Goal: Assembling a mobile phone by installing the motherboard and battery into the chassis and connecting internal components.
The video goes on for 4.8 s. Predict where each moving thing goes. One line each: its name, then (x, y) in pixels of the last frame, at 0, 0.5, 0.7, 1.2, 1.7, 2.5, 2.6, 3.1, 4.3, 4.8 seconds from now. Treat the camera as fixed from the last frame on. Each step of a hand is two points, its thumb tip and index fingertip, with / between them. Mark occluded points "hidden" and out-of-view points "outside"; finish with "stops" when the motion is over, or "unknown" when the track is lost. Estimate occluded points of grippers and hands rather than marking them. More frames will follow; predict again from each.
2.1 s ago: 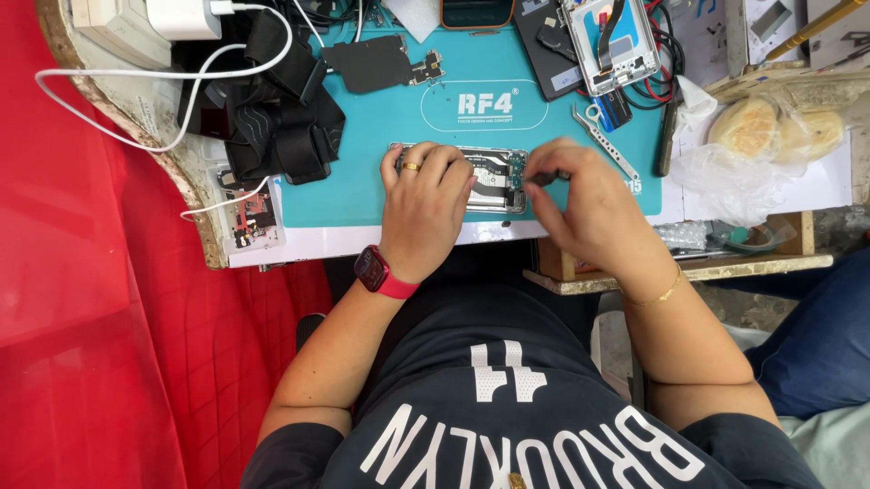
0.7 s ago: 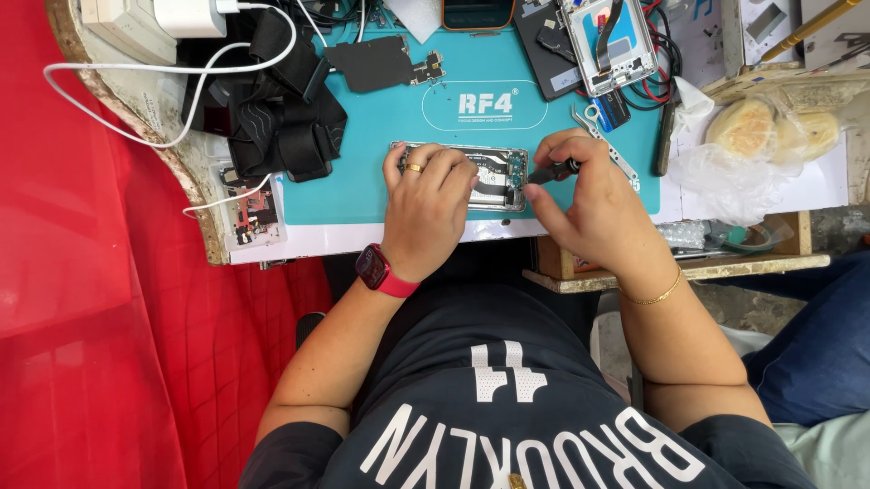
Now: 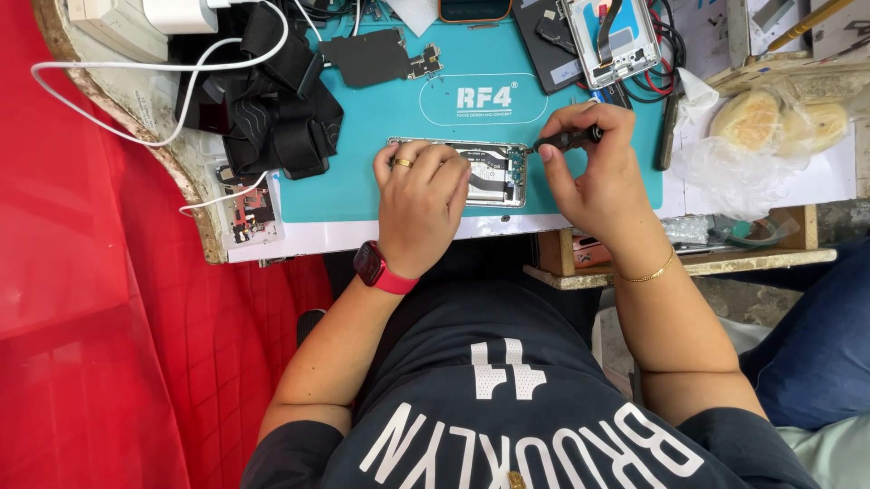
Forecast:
black precision screwdriver: (567, 140) (550, 138) (545, 132) (557, 127) (548, 130) (548, 129) (543, 134) (547, 138) (625, 69) (613, 85)
left hand: (467, 170)/(468, 171) (465, 171)/(467, 171) (465, 171)/(466, 171) (465, 171)/(467, 172) (465, 172)/(468, 172) (413, 154)/(421, 157) (421, 155)/(428, 158) (481, 146)/(481, 150) (443, 52)/(467, 53) (429, 67)/(471, 47)
right hand: (551, 144)/(579, 127) (530, 140)/(552, 127) (526, 142)/(542, 122) (532, 143)/(551, 124) (527, 147)/(543, 122) (537, 143)/(546, 120) (536, 144)/(545, 120) (537, 148)/(555, 120) (608, 82)/(643, 19) (620, 104)/(618, 63)

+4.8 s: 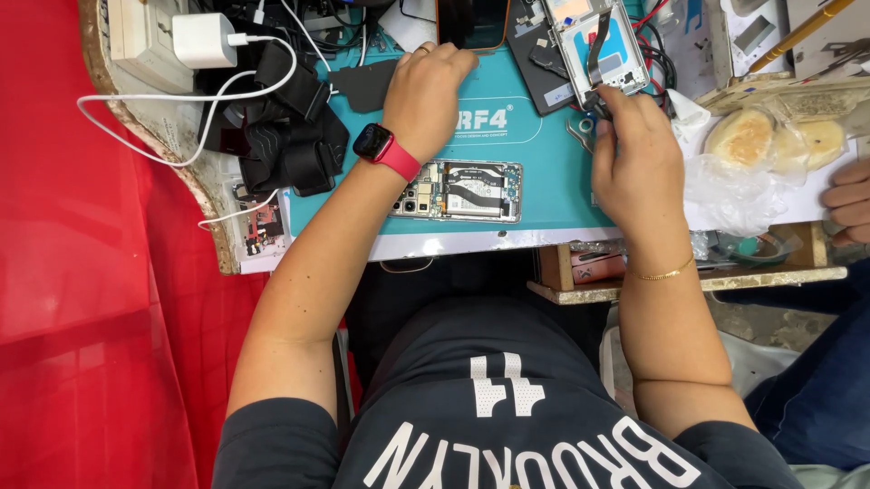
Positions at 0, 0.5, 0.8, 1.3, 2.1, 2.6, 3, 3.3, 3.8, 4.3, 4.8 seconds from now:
black precision screwdriver: (598, 109) (602, 134) (601, 147) stops
left hand: (430, 93)/(469, 75) (453, 230)/(458, 159) (452, 227)/(457, 153) (453, 232)/(453, 152) stops
right hand: (608, 126)/(604, 87) (605, 146)/(604, 129) (526, 196)/(520, 190) (511, 198)/(515, 191) (521, 197)/(520, 187) (513, 199)/(515, 188) (522, 200)/(519, 187) (518, 200)/(518, 187) (517, 205)/(518, 202) stops

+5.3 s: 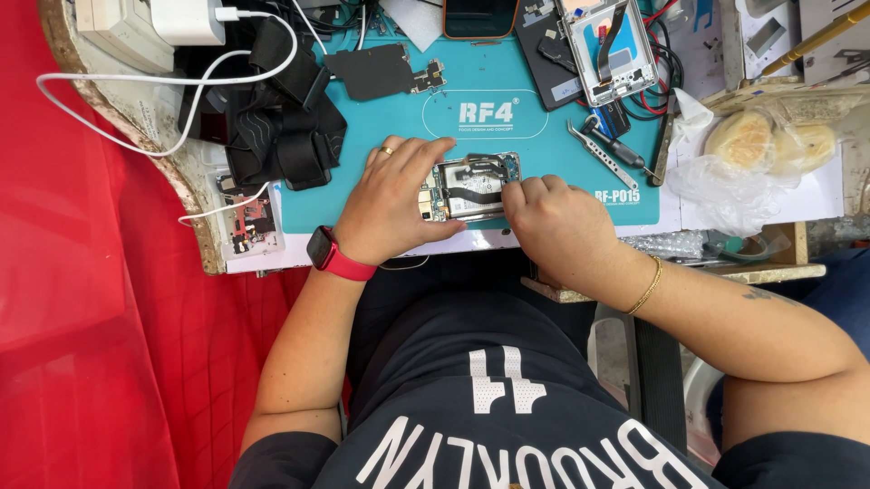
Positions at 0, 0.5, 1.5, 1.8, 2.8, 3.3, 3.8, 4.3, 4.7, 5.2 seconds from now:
opened smartphone chassis: (454, 187) (455, 187) (454, 189) (458, 187) (459, 188) (457, 189) (453, 190) (456, 192) (452, 194) (483, 159)
small circuit board with flex cable: (508, 170) (511, 170) (509, 173) (511, 173) (634, 41) outside (556, 33) stops
left hand: (454, 227)/(454, 143) (455, 225)/(459, 167) (446, 204)/(454, 155) (449, 201)/(454, 153) (450, 201)/(449, 155) (451, 199)/(449, 156) (450, 204)/(449, 157) (420, 182)/(421, 132) (359, 149)/(352, 119) (444, 191)/(420, 141)
right hand: (524, 207)/(528, 206) (511, 187)/(519, 143) (518, 194)/(516, 166) (518, 188)/(517, 165) (623, 90)/(631, 68) (636, 50)/(626, 32) (590, 47)/(589, 29) (488, 230)/(476, 160) (481, 235)/(460, 158) (466, 239)/(512, 148)

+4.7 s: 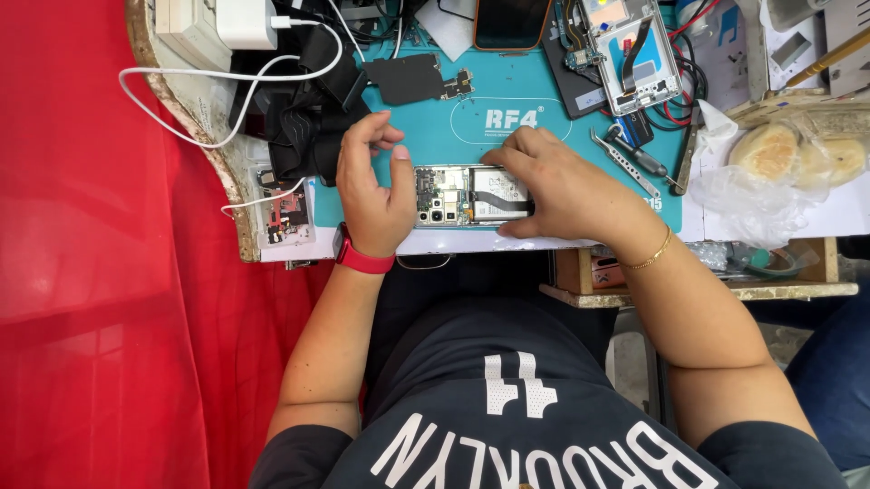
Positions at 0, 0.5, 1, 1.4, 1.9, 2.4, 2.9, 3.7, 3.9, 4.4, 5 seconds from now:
opened smartphone chassis: (478, 196) (511, 161) (513, 182) (476, 182) (476, 193) (473, 193) (471, 193) (477, 189) stops
small black phone module: (427, 178) (427, 178) (427, 178) (427, 178) (427, 178) (522, 212) (569, 148) (650, 34) (604, 83) (550, 88) (552, 89)
left hand: (396, 146)/(391, 119) (473, 189)/(452, 142) (498, 173)/(505, 118) (481, 179)/(501, 149) (488, 235)/(502, 171) unknown
right hand: (506, 236)/(488, 161) (492, 237)/(539, 152) (585, 200)/(595, 168) (575, 199)/(566, 198) (555, 198)/(539, 205) (542, 203)/(524, 214) (530, 214)/(526, 216) (673, 43)/(669, 33) (616, 73)/(614, 61) (573, 102)/(566, 106) (530, 212)/(520, 204)

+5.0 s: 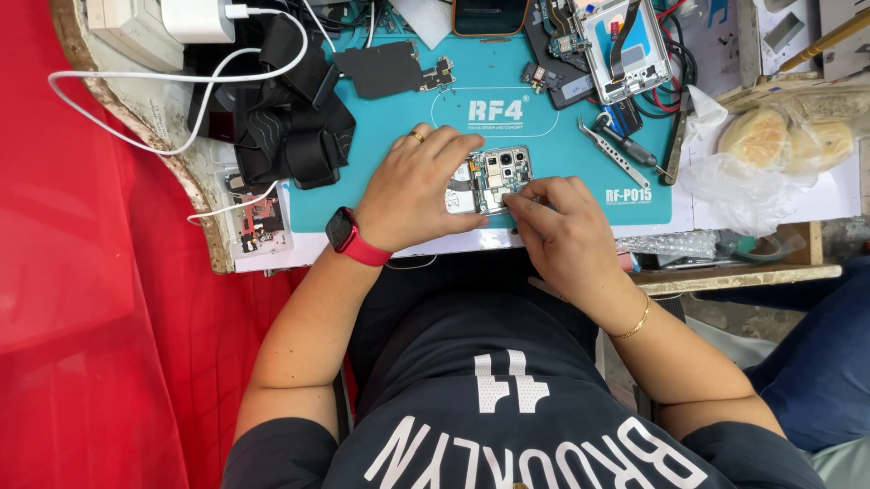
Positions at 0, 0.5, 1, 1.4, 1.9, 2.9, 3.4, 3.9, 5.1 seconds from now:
perforated metal tweezers: (617, 156) (617, 156) (617, 156) (617, 156) (617, 156) (601, 164) (577, 194) stops
left hand: (478, 220)/(482, 143) (470, 193)/(474, 133) (445, 159)/(461, 121) (435, 150)/(455, 118) (433, 149)/(453, 117) (438, 157)/(459, 129) (471, 207)/(479, 161) (472, 210)/(478, 161) (487, 218)/(506, 201)
right hand: (518, 209)/(507, 201) (515, 204)/(510, 195) (525, 196)/(521, 195) (532, 214)/(518, 209) (520, 207)/(517, 206) (587, 172)/(586, 169) (550, 199)/(546, 190) (549, 196)/(548, 188) (556, 191)/(550, 188)

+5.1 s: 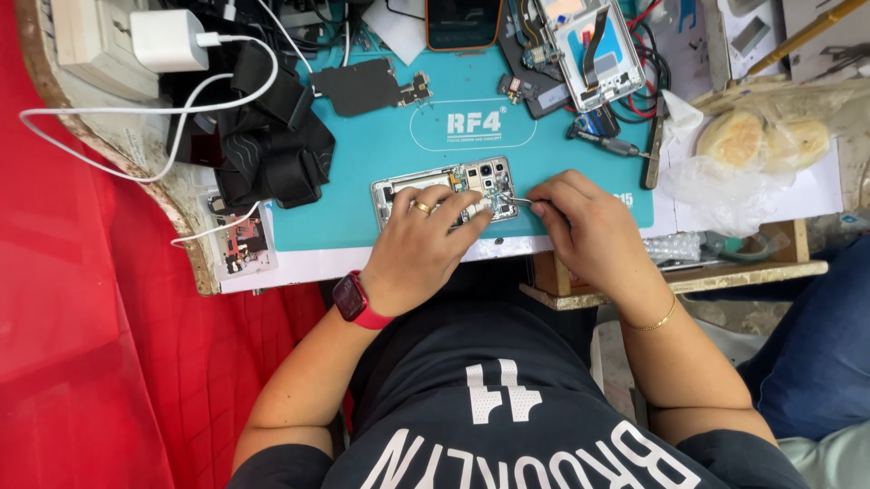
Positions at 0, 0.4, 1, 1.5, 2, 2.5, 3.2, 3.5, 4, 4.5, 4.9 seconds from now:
perforated metal tweezers: (544, 205) (540, 203) (540, 201) (541, 205) (538, 195) (521, 177) (504, 176) (502, 178) (547, 211) stops
left hand: (469, 230)/(486, 212) (464, 233)/(488, 221) (476, 238)/(495, 231) (479, 245)/(493, 235) stops
right hand: (534, 201)/(529, 197) (531, 202)/(530, 195) (528, 201)/(531, 193) (533, 206)/(534, 200) (528, 197)/(531, 194) (511, 179)/(510, 175) (492, 176)/(491, 171) (492, 174)/(491, 166) (545, 213)/(536, 202) (537, 211)/(530, 202) (541, 204)/(532, 206)

